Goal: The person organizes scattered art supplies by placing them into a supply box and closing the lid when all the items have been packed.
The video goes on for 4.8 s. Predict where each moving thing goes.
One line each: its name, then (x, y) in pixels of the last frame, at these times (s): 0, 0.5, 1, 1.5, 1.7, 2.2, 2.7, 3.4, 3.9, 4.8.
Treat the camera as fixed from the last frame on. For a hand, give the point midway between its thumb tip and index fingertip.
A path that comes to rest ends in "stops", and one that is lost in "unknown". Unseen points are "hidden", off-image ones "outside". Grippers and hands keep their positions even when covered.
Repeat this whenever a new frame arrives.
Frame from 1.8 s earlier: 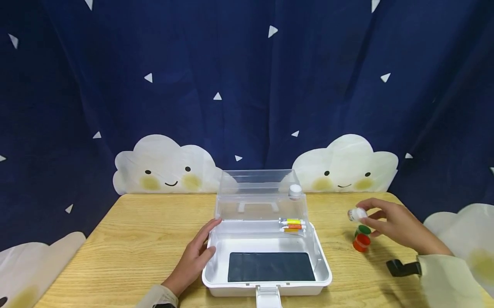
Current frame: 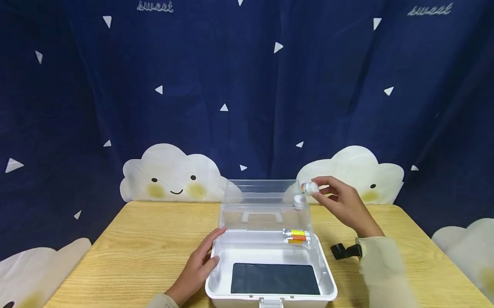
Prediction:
small paint jar with white lid: (309, 187) (298, 187) (297, 190) (290, 194) (288, 196) (288, 198) (287, 200) stops
right hand: (314, 188) (302, 188) (301, 190) (294, 194) (292, 196) (291, 197) (289, 199) (292, 201) (292, 201) (309, 207)

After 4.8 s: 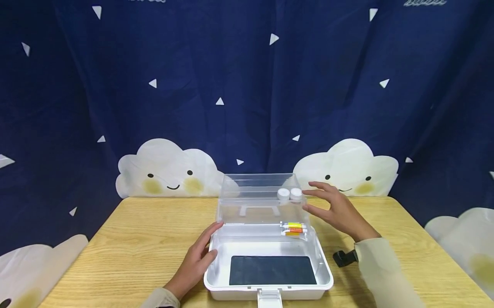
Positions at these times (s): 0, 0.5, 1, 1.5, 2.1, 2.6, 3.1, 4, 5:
right hand: (305, 200) (326, 208) (344, 215) (355, 219) (364, 227) (365, 228) (365, 230) (365, 234) (363, 227)

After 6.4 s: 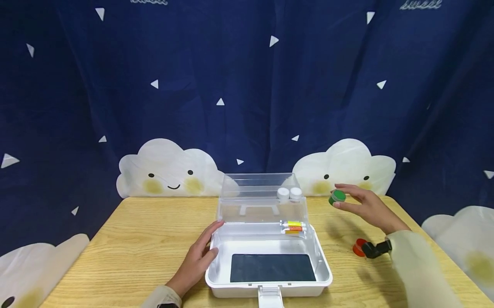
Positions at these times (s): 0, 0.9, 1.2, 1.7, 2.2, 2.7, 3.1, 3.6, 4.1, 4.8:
small green paint jar: (337, 198) (301, 184) (289, 183) (275, 185) (271, 189) (271, 192) stops
right hand: (336, 197) (300, 184) (288, 183) (275, 186) (271, 190) (270, 194) (270, 196) (269, 194) (270, 191) (290, 187)

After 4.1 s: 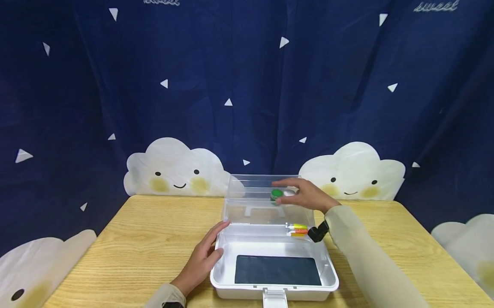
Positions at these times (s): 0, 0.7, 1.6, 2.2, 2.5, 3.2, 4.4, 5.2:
right hand: (276, 193) (297, 189) (340, 210) (358, 218) (363, 223) (371, 239) (365, 250) (365, 246)

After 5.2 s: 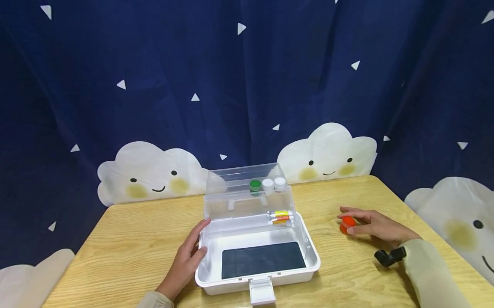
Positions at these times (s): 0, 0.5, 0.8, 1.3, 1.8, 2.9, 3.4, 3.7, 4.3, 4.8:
small red paint jar: (347, 225) (346, 217) (343, 211) (340, 210) (336, 208) (316, 196) (298, 185) (288, 180) (264, 176) (248, 174)
right hand: (345, 223) (343, 214) (341, 208) unknown

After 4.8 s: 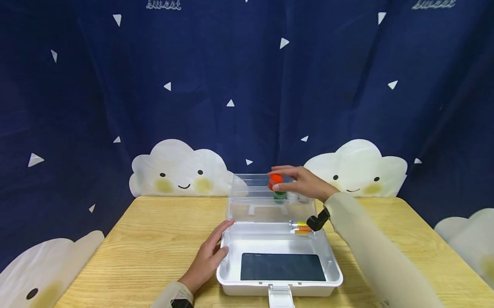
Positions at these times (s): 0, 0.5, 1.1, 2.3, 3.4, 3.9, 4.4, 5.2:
small red paint jar: (276, 181) (270, 184) (266, 189) (267, 193) stops
left hand: (233, 233) (232, 233) (233, 234) (233, 234) (227, 217) (223, 197) (222, 197) (231, 204)
right hand: (273, 182) (269, 185) (265, 192) (266, 193) (299, 187) (322, 184) (323, 190) (319, 199)

